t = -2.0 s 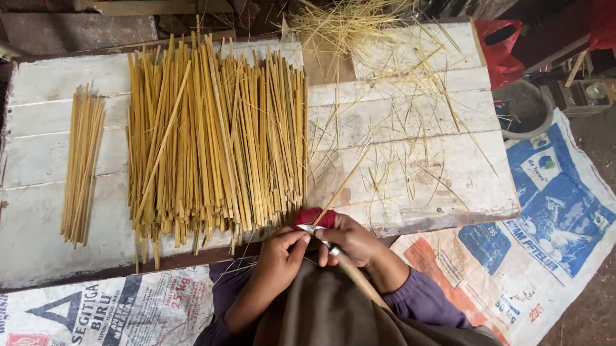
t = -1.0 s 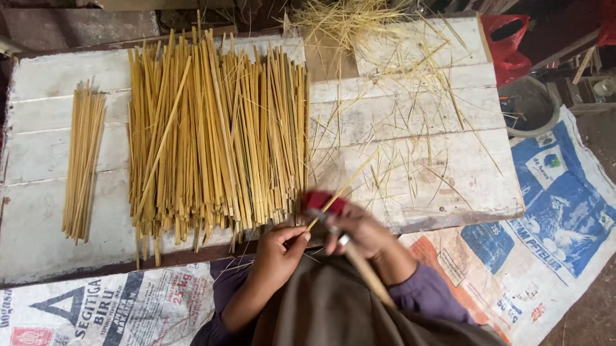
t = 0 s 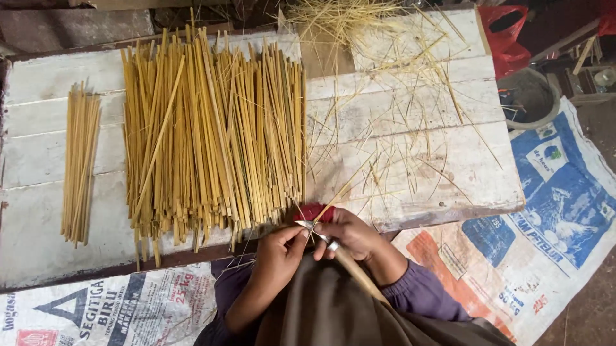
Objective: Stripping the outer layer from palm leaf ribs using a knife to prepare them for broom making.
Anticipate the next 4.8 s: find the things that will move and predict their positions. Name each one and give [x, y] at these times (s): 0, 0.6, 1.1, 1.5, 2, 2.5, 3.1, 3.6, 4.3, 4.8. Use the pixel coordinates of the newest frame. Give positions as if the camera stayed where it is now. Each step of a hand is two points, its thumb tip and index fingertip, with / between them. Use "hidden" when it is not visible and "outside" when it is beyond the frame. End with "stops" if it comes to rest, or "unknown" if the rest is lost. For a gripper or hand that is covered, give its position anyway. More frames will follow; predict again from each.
wooden-handled knife: [343, 256] [372, 233] [378, 223] [354, 240] [344, 245] [341, 245] [384, 213] [386, 215] [373, 227] [401, 220]
thin yellow palm rib: [340, 191] [338, 190] [335, 190] [334, 187] [334, 182] [335, 182] [328, 193] [330, 192] [333, 199] [293, 195]
left hand: [306, 232]/[311, 232] [304, 236]/[308, 229] [300, 236]/[302, 231] [299, 231]/[303, 222] [298, 228]/[298, 222] [297, 227]/[297, 224] [289, 237]/[290, 230] [287, 235]/[286, 227] [307, 230]/[309, 228] [288, 196]/[304, 190]
right hand: [313, 230]/[305, 228] [340, 194]/[331, 197] [352, 180]/[335, 166] [325, 209]/[308, 190] [313, 217]/[303, 209] [313, 217]/[298, 204] [360, 170]/[346, 159] [362, 173]/[361, 174] [351, 187]/[351, 189] [393, 165]/[381, 154]

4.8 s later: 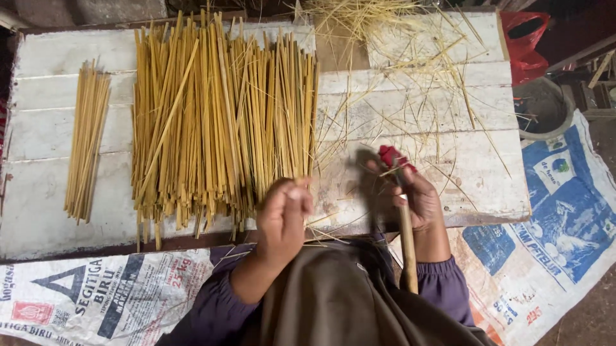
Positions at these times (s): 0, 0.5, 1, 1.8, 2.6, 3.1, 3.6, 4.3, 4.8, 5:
wooden-handled knife: [405, 223] [370, 237] [356, 244] [412, 213] [338, 256] [347, 246] [370, 229] [340, 255] [360, 235] [371, 233]
thin yellow palm rib: [300, 190] [303, 212] [334, 185] [334, 207] [325, 192] [325, 194] [325, 201] stops
left hand: [295, 191]/[312, 186] [307, 212]/[308, 210] [301, 230]/[303, 222] [295, 247]/[297, 246] [299, 233]/[302, 236] [298, 237]/[303, 227] [296, 241]/[303, 232] [294, 239]/[302, 234] [294, 243]/[303, 231] [294, 244]/[308, 236]
right hand: [401, 167]/[390, 156] [353, 189]/[348, 185] [331, 205]/[323, 203] [405, 150]/[400, 139] [308, 231]/[297, 220] [325, 219]/[307, 194] [345, 182]/[337, 180] [311, 229]/[295, 214] [334, 197]/[318, 189] [349, 193]/[335, 186]

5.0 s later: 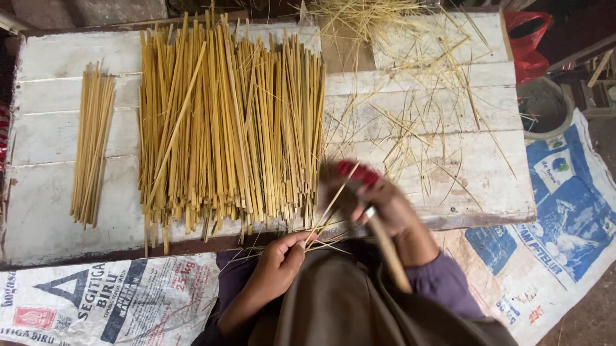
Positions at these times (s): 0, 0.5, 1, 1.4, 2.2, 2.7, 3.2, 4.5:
wooden-handled knife: [380, 233] [354, 260] [359, 244] [364, 241] [401, 227] [376, 236] [374, 235] [382, 227]
thin yellow palm rib: [332, 202] [333, 205] [323, 206] [321, 206] [328, 223] [325, 214] [336, 198] [329, 198]
left hand: [303, 244]/[317, 236] [303, 245]/[317, 239] [305, 231]/[308, 225] [300, 232]/[303, 226] [308, 242]/[308, 233] [306, 245]/[308, 226] [290, 248]/[292, 244] [278, 249]/[279, 247]
right hand: [357, 193]/[343, 186] [325, 232]/[308, 213] [331, 212]/[317, 192] [336, 203]/[321, 185] [390, 183]/[375, 163] [355, 189]/[340, 176] [349, 193]/[336, 187] [356, 186]/[350, 182]

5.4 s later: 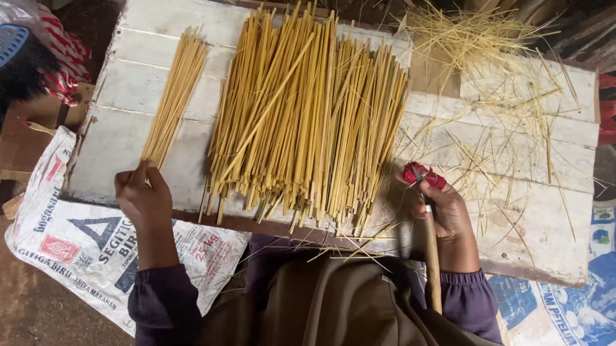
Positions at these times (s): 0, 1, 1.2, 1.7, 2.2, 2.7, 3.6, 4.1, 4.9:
wooden-handled knife: [430, 237] [434, 260] [413, 262] [457, 244] [426, 264] [424, 260] [391, 275] [410, 270] [401, 273]
thin yellow palm rib: hidden [387, 161] [396, 201] [409, 209] [412, 201] [403, 201] [409, 200] [406, 206] [416, 203]
left hand: [149, 165]/[150, 163] [323, 212]/[328, 207] [343, 239]/[347, 228] [360, 244]/[361, 233] [360, 238]/[363, 231] [357, 240]/[359, 233] [357, 237]/[358, 234] [354, 239]/[356, 231] [365, 234]/[365, 231]
right hand: [418, 181]/[415, 174] [433, 203]/[411, 175] [400, 208]/[386, 188] [449, 190]/[449, 198] [406, 214]/[397, 211] [405, 212]/[387, 194] [369, 237]/[360, 238] [392, 228]/[391, 234] [379, 233]/[367, 226]

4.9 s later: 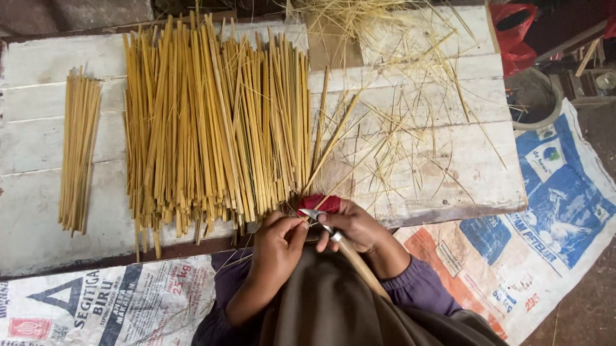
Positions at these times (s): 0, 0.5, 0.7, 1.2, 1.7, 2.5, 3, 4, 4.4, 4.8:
wooden-handled knife: [348, 250] [343, 252] [406, 209] [411, 197] [400, 216] [393, 224] [389, 224] [407, 221] [400, 240] [389, 228]
thin yellow palm rib: [344, 180] [343, 180] [342, 192] [340, 194] [336, 196] [331, 200] [327, 199] [329, 204] [257, 194] [316, 206]
left hand: [303, 224]/[304, 221] [299, 225]/[299, 222] [298, 234]/[298, 230] [294, 238]/[291, 236] [293, 234]/[292, 234] [284, 240]/[285, 234] [282, 239]/[281, 231] [308, 223]/[318, 219] [279, 204]/[283, 192] [260, 245]/[271, 229]
right hand: [317, 219]/[307, 216] [313, 223]/[299, 212] [388, 160]/[373, 145] [401, 153]/[388, 131] [382, 166]/[369, 148] [372, 179]/[360, 164] [367, 177]/[368, 178] [394, 170]/[385, 155] [392, 195]/[381, 178] [371, 184]/[363, 176]

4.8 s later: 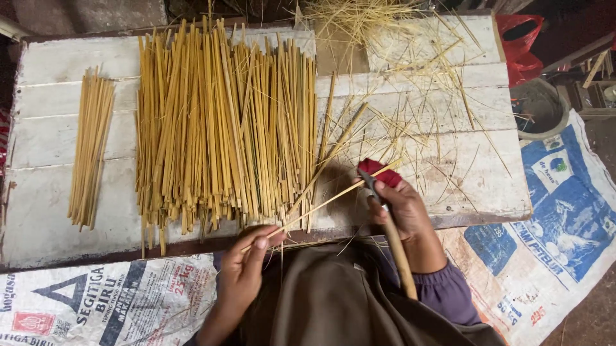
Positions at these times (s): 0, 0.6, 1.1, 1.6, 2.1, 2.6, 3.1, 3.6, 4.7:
wooden-handled knife: [392, 231] [391, 228] [347, 261] [360, 244] [392, 214] [400, 212] [357, 252] [344, 257] [346, 259]
thin yellow palm rib: [320, 207] [332, 201] [336, 199] [331, 201] [332, 203] [330, 209] [328, 203] [327, 202] [324, 208]
left hand: [264, 243]/[275, 228] [301, 246]/[303, 228] [304, 241]/[310, 234] [299, 244]/[305, 237] [296, 249]/[303, 236] [296, 252]/[302, 242] [295, 242]/[296, 240] [294, 238]/[294, 238] [299, 237]/[302, 234]
right hand: [375, 186]/[367, 179] [371, 176]/[357, 156] [318, 234]/[303, 220] [335, 210]/[317, 192] [371, 167]/[360, 153] [383, 165]/[371, 149] [332, 217]/[319, 211] [315, 230]/[299, 209] [320, 232]/[310, 224]

